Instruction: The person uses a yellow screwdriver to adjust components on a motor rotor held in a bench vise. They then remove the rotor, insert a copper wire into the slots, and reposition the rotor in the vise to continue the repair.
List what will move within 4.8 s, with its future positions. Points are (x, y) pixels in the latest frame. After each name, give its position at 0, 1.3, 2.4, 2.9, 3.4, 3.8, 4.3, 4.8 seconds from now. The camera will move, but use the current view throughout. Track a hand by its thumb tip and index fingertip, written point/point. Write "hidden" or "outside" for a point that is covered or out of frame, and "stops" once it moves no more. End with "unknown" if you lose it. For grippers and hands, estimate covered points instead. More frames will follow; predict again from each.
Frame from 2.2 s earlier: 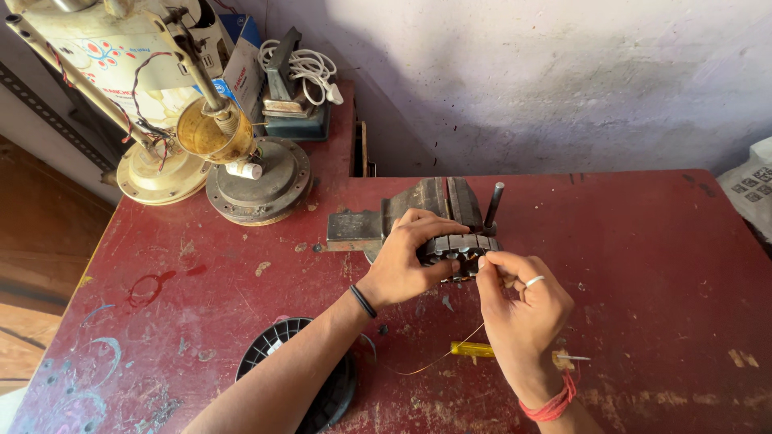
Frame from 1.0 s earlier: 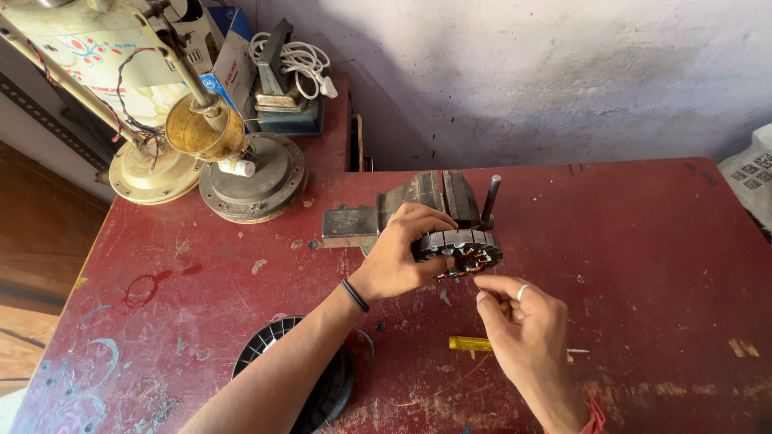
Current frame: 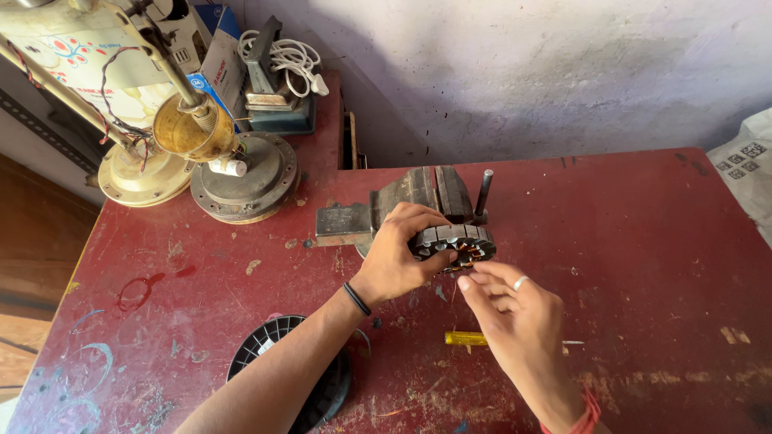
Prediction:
thin copper wire strand: (455, 307) (455, 305) (454, 294) (456, 322) (449, 329) stops
left hand: (452, 257)/(448, 229) (451, 253)/(450, 212) (445, 258)/(455, 209) (447, 287)/(451, 274) (445, 270)/(444, 245) (438, 269)/(458, 231) (437, 258)/(442, 238) (437, 254)/(440, 224)
right hand: (469, 284)/(479, 265) (466, 357)/(456, 342) (458, 326)/(453, 319) (469, 369)/(467, 365) (477, 262)/(477, 250) (472, 248)/(469, 235) (476, 251)/(476, 236) (474, 250)/(476, 237)

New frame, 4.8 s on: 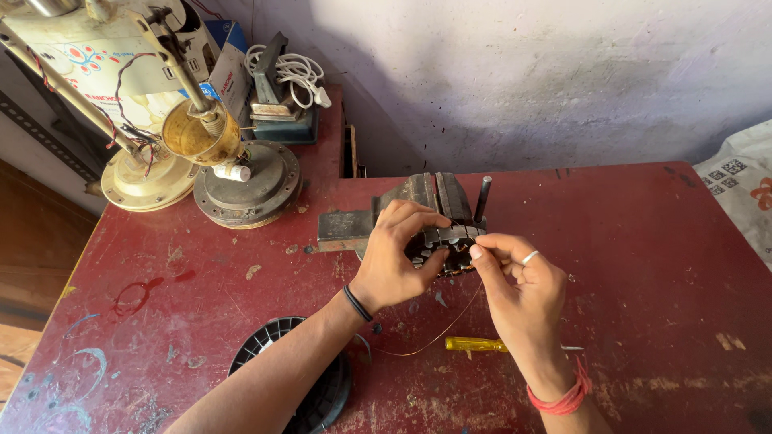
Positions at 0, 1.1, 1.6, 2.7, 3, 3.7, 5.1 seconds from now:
thin copper wire strand: (450, 327) (451, 363) (452, 348) (427, 307) (424, 317) (435, 301) (407, 296)
left hand: (441, 255)/(444, 226) (445, 256)/(452, 211) (448, 260)/(454, 228) (440, 259)/(443, 228) (436, 256)/(442, 212) (443, 272)/(438, 261) (420, 235)/(437, 214)
right hand: (477, 252)/(479, 239) (485, 300)/(479, 281) (479, 285)/(477, 266) (488, 264)/(498, 267) (443, 268)/(466, 275) (488, 239)/(481, 230) (470, 272)/(469, 267)

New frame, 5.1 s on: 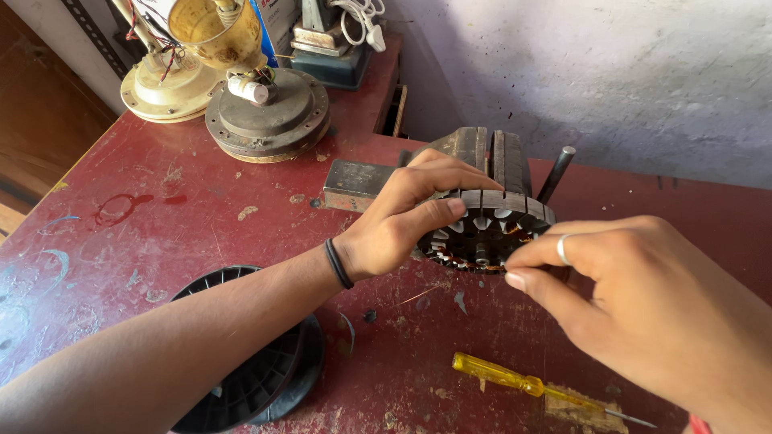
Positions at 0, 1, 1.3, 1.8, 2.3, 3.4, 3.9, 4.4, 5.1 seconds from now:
thin copper wire strand: (421, 294) (430, 338) (432, 350) (435, 354) (439, 359) hidden hidden hidden hidden
left hand: (463, 208)/(494, 187) (483, 241)/(495, 206) (492, 252)/(491, 213) (448, 244)/(501, 185) (477, 275)/(493, 257) (482, 246)/(511, 203) (476, 241)/(495, 198) (469, 233)/(489, 189) (460, 224)/(485, 201)
right hand: (524, 284)/(521, 277) (404, 427)/(434, 421) (385, 433)/(402, 430) (465, 360)/(454, 307) (492, 356)/(485, 337) (516, 220)/(516, 180) (513, 240)/(509, 187) (506, 248)/(502, 192) (477, 308)/(469, 276)

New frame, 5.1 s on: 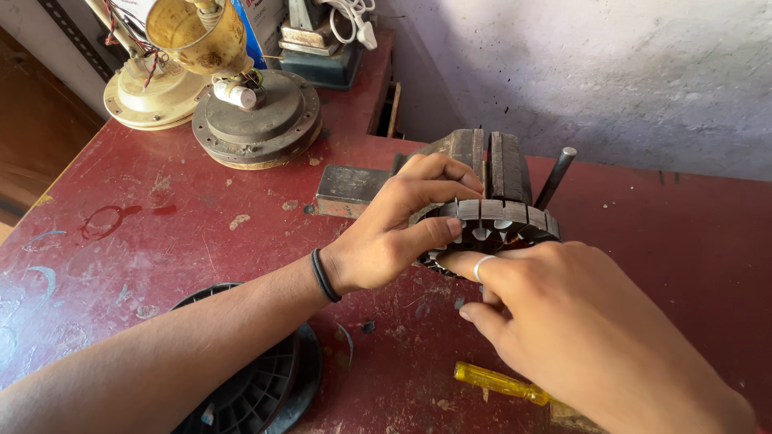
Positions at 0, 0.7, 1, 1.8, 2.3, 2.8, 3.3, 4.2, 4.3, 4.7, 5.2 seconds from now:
round slotted motor rotor: (487, 231) (486, 233) (490, 231) (493, 237) (492, 234) (499, 231) (493, 226) (521, 242) stops
thin copper wire strand: hidden (336, 385) (331, 392) (398, 360) (427, 305) stops
left hand: (453, 233)/(478, 207) (484, 234)/(494, 186) (491, 246)/(496, 190) (488, 249)/(498, 194) (481, 239)/(493, 178) (446, 239)/(475, 175) (471, 247)/(486, 194) (407, 208)/(465, 149) (403, 193)/(454, 142) (361, 193)/(405, 161) outside/(281, 325)
right hand: (474, 318)/(464, 284) outside/(421, 429) (377, 433)/(411, 421) (331, 427)/outside (506, 242)/(506, 156) (504, 253)/(507, 179) (500, 244)/(518, 201) (552, 415)/(563, 428) (559, 416)/(569, 432) (558, 429)/outside (337, 406)/(334, 352)

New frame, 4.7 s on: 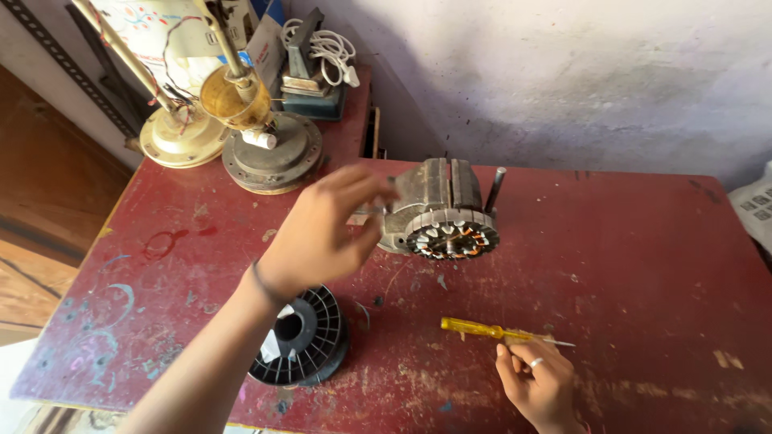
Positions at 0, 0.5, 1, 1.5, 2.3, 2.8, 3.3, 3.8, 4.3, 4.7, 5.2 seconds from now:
black spool of copper wire: (293, 335) (295, 336) (351, 352) (339, 265) (321, 262) (323, 235) (228, 258) (155, 279) (226, 351) (276, 367) (276, 367)
thin copper wire strand: (411, 275) (411, 275) (411, 275) (411, 275) (411, 275) (338, 250) (503, 281) (619, 304) (547, 306) hidden hidden
left hand: (368, 217)/(389, 199) (326, 391)/(318, 300) (318, 356)/(328, 277) (324, 287)/(278, 252) (244, 287)/(281, 252) (279, 291)/(276, 247) (144, 268)/(164, 238) (63, 284)/(101, 259) (254, 354)/(226, 308) (311, 379)/(295, 336) (448, 246)/(470, 182)
right hand: (500, 345)/(508, 359) (361, 344)/(354, 313) (423, 310)/(381, 324) (395, 379)/(373, 370) (376, 353)/(379, 325) (330, 411)/(316, 328) (555, 337)/(541, 322) (678, 343)/(652, 356) (586, 342)/(605, 369) (543, 296)/(547, 288) (459, 250)/(476, 241)

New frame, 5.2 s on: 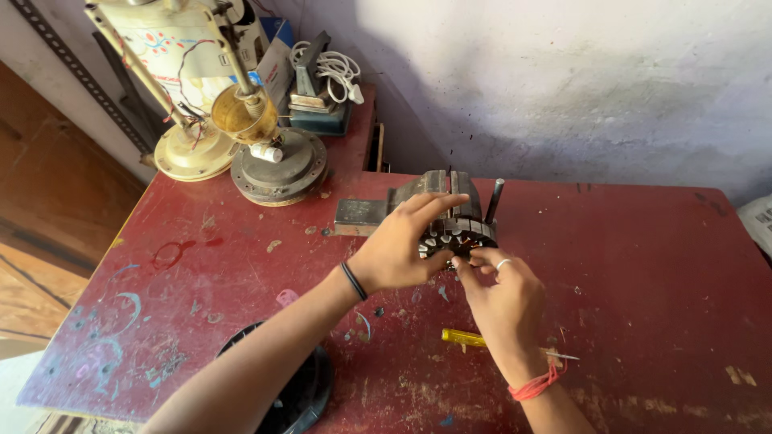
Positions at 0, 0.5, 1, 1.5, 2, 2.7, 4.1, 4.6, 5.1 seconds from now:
thin copper wire strand: hidden hidden (490, 377) (472, 302) (458, 304) (437, 299) (455, 307) stops
left hand: (446, 256)/(467, 192) (430, 268)/(469, 240) (456, 274)/(456, 263) (450, 257)/(453, 216) (441, 246)/(455, 210) (434, 242)/(461, 222) (446, 247)/(456, 212) (461, 251)/(457, 207) (430, 253)/(457, 218)
right hand: (458, 260)/(475, 251) (460, 267)/(461, 265) (484, 291)/(478, 286) (464, 205)/(464, 197) (494, 231)/(493, 223) (488, 256)/(490, 248) (452, 349)/(450, 341) (442, 354)/(448, 348) (456, 274)/(459, 268)

